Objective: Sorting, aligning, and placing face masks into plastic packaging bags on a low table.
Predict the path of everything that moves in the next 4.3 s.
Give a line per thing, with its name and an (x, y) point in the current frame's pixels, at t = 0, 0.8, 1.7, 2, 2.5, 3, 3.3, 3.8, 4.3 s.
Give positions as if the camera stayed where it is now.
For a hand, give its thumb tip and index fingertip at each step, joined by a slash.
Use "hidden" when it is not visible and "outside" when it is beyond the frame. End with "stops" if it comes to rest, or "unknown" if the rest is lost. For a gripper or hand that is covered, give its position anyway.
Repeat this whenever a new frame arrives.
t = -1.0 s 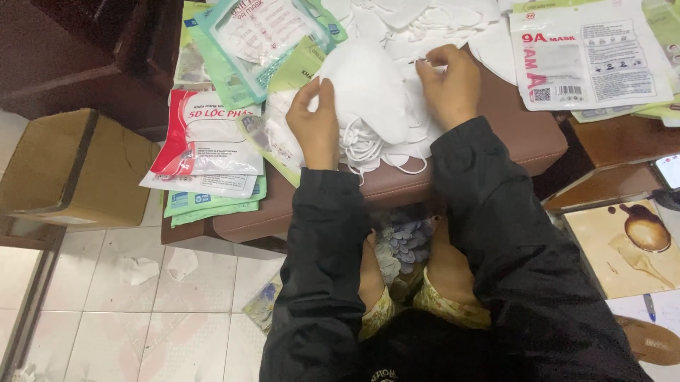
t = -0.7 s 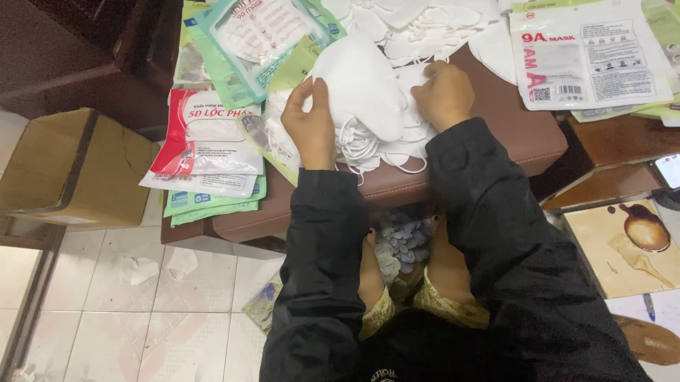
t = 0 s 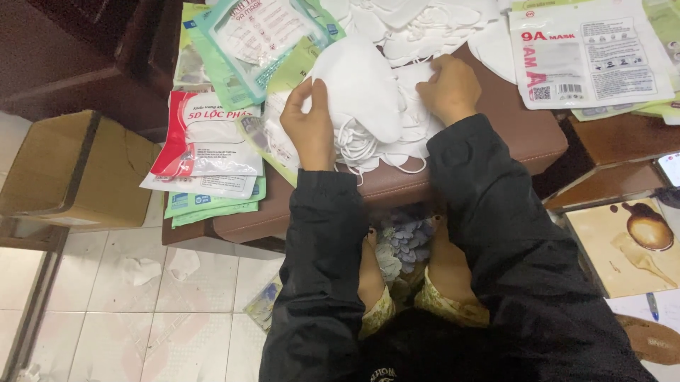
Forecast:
stack of white face masks: (357, 93) (356, 92) (367, 107) (367, 107) (367, 113) (353, 94) (354, 96) (334, 86) (333, 87)
white face mask: (416, 87) (423, 64) (384, 78) (375, 89) hidden hidden hidden hidden hidden
white face mask: hidden hidden hidden (446, 35) (381, 89) (356, 78) hidden hidden hidden
white face mask: hidden hidden hidden hidden (455, 79) (433, 75) (436, 42) (334, 70) (333, 70)
white face mask: hidden (409, 140) (409, 140) (409, 140) (409, 140) (409, 140) (409, 140) (409, 140) (401, 114)
left hand: (320, 86)/(318, 83) (318, 87)/(317, 82) (338, 87)/(338, 86) (336, 87)/(335, 87) (349, 94)/(343, 88) (322, 88)/(320, 82) (327, 89)/(320, 88) (300, 86)/(296, 78) (300, 86)/(298, 80)
right hand: (428, 86)/(432, 70) (453, 55)/(453, 41) (424, 52)/(426, 42) (473, 32)/(470, 29) (401, 68)/(399, 62) (449, 78)/(470, 46) (458, 41)/(477, 7) (396, 96)/(418, 60) (426, 86)/(421, 79)

